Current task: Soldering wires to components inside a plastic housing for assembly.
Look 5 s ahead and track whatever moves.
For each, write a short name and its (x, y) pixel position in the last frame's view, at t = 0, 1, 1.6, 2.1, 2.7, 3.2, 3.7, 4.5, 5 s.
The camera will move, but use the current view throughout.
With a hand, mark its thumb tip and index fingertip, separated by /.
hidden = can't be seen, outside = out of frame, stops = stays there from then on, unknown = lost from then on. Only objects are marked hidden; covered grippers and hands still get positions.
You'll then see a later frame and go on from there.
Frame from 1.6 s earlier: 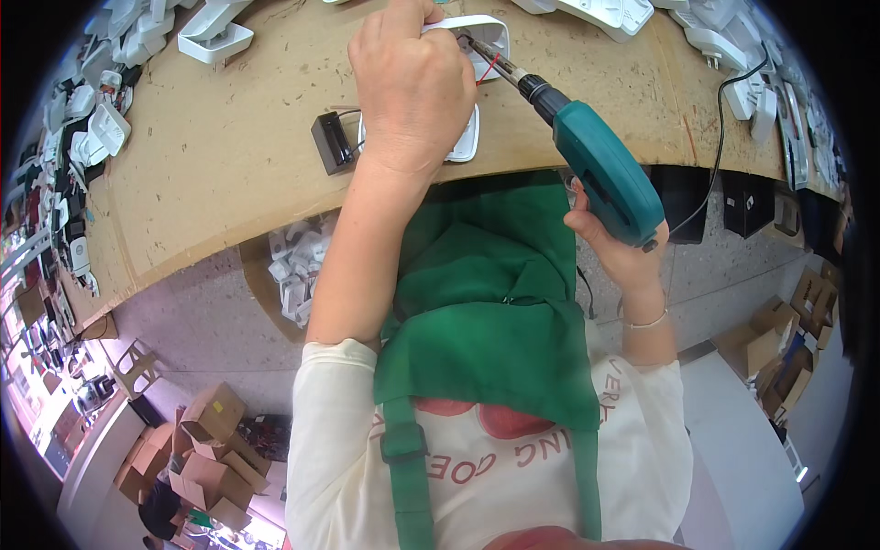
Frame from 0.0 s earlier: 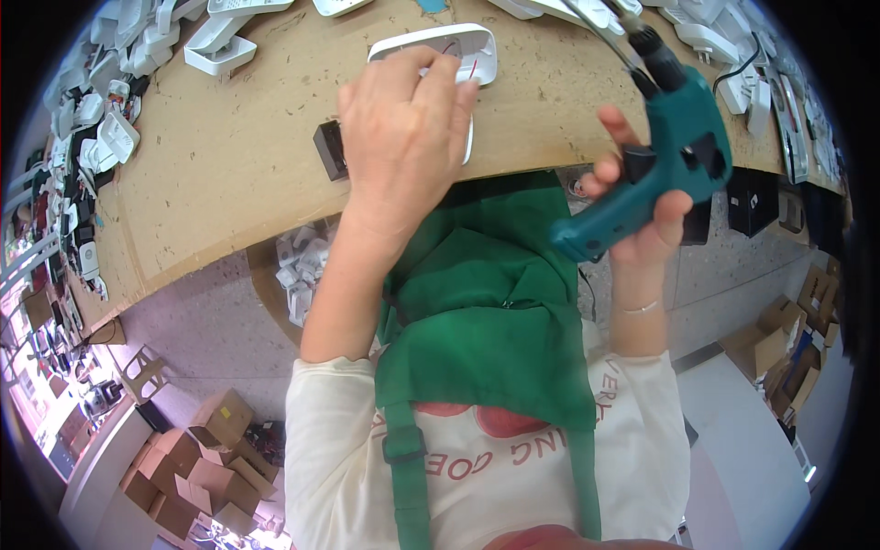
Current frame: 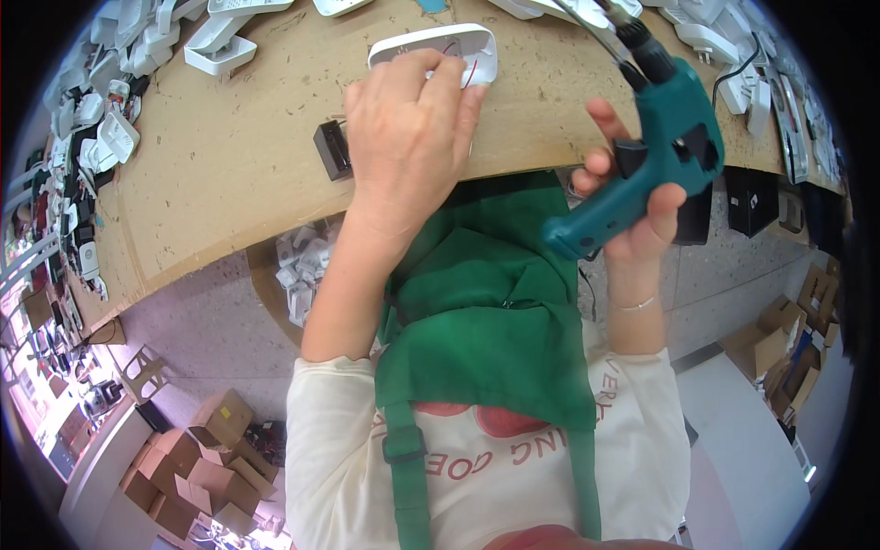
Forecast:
teal soldering gun: (660, 148) (642, 205) (608, 173) (621, 146) (616, 135) (611, 129) (621, 134) (612, 132) (621, 133)
white plastic housing: (437, 48) (413, 60) (413, 50) (430, 25) (440, 17) stops
left hand: (463, 96)/(461, 76) (412, 74)/(405, 61) (390, 54)/(384, 51) (404, 27)/(397, 24) (413, 14)/(411, 10) (408, 9)/(411, 2) (401, 12)/(401, 8) stops
right hand: (685, 202)/(628, 99) (598, 270)/(614, 179) (565, 243)/(590, 152) (574, 220)/(599, 141) (576, 208)/(603, 125) (574, 206)/(600, 117) (581, 214)/(603, 121) (577, 212)/(600, 121) (583, 214)/(607, 122)

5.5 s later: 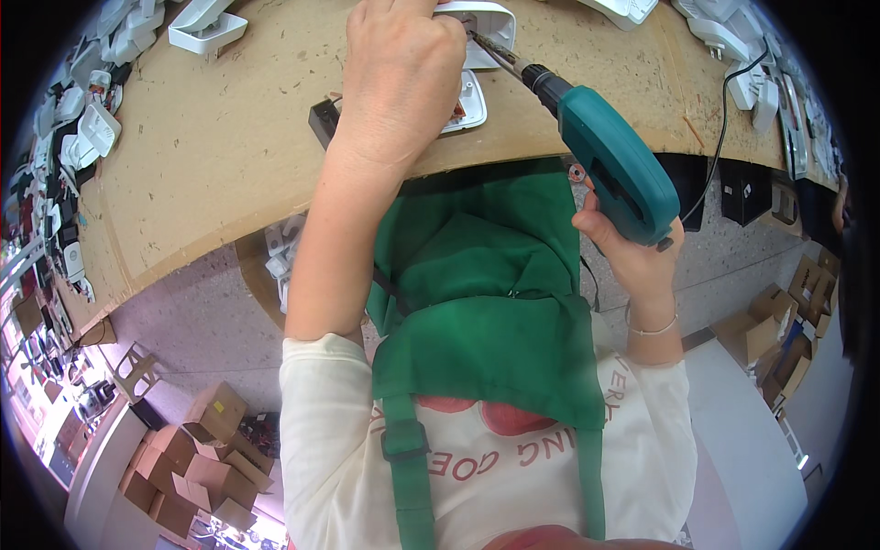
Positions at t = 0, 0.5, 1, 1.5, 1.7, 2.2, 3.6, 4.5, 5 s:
teal soldering gun: (616, 159) (623, 167) (617, 162) (614, 162) (611, 161) (603, 160) (601, 159) (681, 165) (609, 87)
left hand: (459, 26)/(464, 20) (449, 28)/(449, 23) (453, 25)/(458, 18) (447, 24)/(451, 17) (447, 24)/(451, 14) (456, 26)/(457, 21) (451, 24)/(449, 23) (438, 19)/(447, 9) (440, 20)/(443, 15)

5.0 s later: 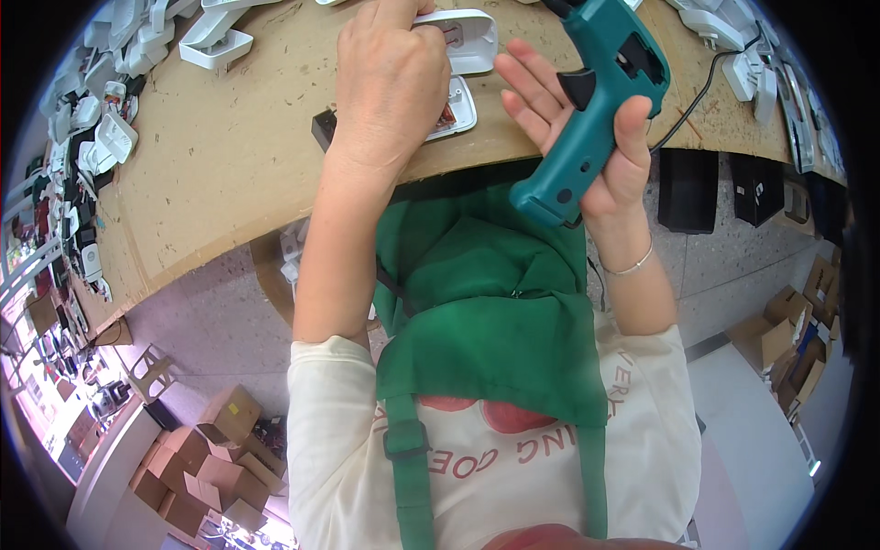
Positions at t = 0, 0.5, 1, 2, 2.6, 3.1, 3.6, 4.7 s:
teal soldering gun: (605, 89) (590, 79) (576, 70) (680, 57) (767, 104) (778, 196) (762, 152) (733, 130)
white plastic housing: (457, 41) (438, 46) (429, 37) (298, 266) hidden hidden hidden hidden
white cover with circuit board and black block: (454, 109) (439, 114) (424, 88) (314, 282) hidden hidden hidden hidden
white plastic housing: hidden hidden hidden hidden hidden (698, 1) (604, 16) (531, 25)
white plastic housing: (116, 135) (116, 135) (116, 135) (116, 135) (116, 135) (116, 135) (116, 135) outside
left hand: (432, 38)/(434, 32) (440, 102)/(427, 77) (402, 115)/(393, 86) (299, 270)/(300, 260) (380, 217)/(382, 201) outside outside (316, 21)/(302, 8)

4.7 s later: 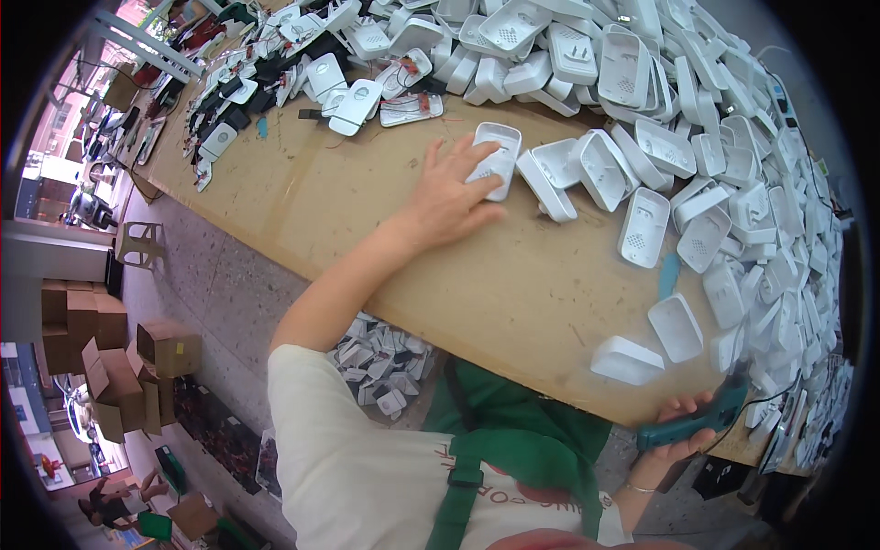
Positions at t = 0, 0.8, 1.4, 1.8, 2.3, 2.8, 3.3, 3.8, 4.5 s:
teal soldering gun: (704, 417) (683, 463) (690, 417) (697, 408) (700, 403) (708, 387) (674, 367) stops
white plastic housing: (627, 360) (627, 360) (627, 360) (627, 360) (627, 360) (627, 360) (610, 333) (623, 328) (628, 313)
white plastic housing: (492, 159) (485, 200) stops
white cover with circuit board and black block: hidden (376, 46) (389, 96) (484, 129) (441, 169) (479, 254) (484, 254) (492, 263) (510, 260)
left hand: (484, 189)/(484, 171) (382, 44)/(370, 39) (399, 113)/(384, 104) (493, 175)/(477, 155) (453, 229)/(440, 200) (469, 286)/(456, 245) (487, 291)/(487, 266) (501, 285)/(492, 266) (515, 237)/(520, 213)
right hand: (707, 442)/(711, 395) (686, 489)/(708, 430) (687, 446)/(703, 388) (695, 435)/(709, 377) (697, 434)/(710, 369) (705, 427)/(714, 355) (679, 403)/(671, 311) (665, 404)/(671, 322) (663, 392)/(675, 322)

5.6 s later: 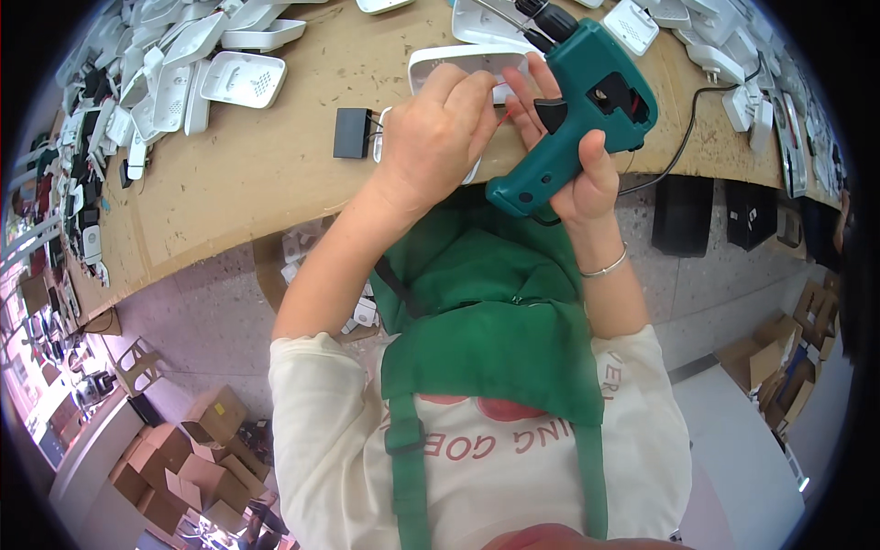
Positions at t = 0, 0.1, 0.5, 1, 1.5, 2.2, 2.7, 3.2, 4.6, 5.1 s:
teal soldering gun: (588, 107) (601, 115) (654, 229) (620, 211) (621, 203) (618, 200) (619, 204) stops
white plastic housing: (465, 66) (467, 68) (482, 79) (495, 83) (495, 85) (501, 86) stops
white cover with circuit board and black block: (426, 148) (425, 151) (470, 161) stops
left hand: (486, 100)/(487, 87) (489, 102)/(486, 92) (472, 75)/(469, 68) (475, 70)/(475, 65) (484, 71)/(483, 66) (472, 72)/(474, 65) (474, 75)/(475, 67) (472, 71)/(472, 63) (477, 74)/(472, 70) (479, 74)/(478, 68)
right hand: (611, 140)/(556, 60) (622, 148)/(573, 66) (615, 276)/(620, 192) (569, 255)/(595, 202) (566, 250)/(596, 196) (572, 248)/(593, 202) (570, 251)/(607, 187) stops

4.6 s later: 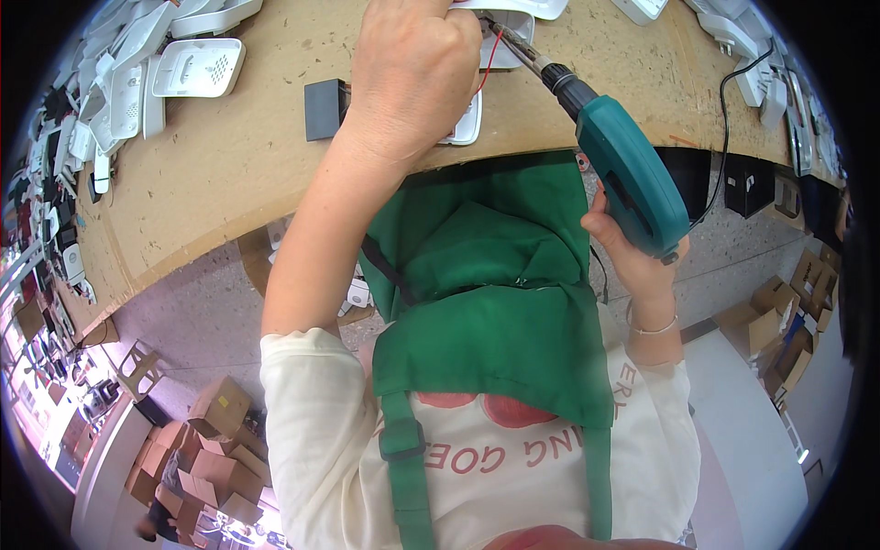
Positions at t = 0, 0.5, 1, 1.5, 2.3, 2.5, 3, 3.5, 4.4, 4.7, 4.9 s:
teal soldering gun: (630, 170) (634, 176) (629, 175) (623, 172) (627, 177) (624, 175) (660, 215) (639, 115) (606, 94) stops
white plastic housing: (496, 39) (497, 38) (496, 40) (494, 41) (491, 40) (496, 40) (494, 42) (488, 39) (448, 34) stops
left hand: (466, 24)/(460, 19) (468, 22)/(467, 15) (464, 21)/(462, 15) (462, 26)/(457, 19) (473, 23)/(471, 12) (466, 25)/(465, 19) (466, 26)/(465, 18) (460, 34)/(459, 26) (472, 87)/(466, 72) (463, 102)/(481, 85) (467, 93)/(479, 76)
right hand: (578, 218)/(617, 150) (578, 225)/(617, 156) (571, 224)/(613, 155) (569, 220)/(612, 152) (569, 226)/(609, 158) (567, 223)/(607, 157) (591, 253)/(622, 174) (689, 155)/(592, 40) (654, 111)/(555, 22) (650, 100)/(553, 17) (645, 100)/(543, 18)

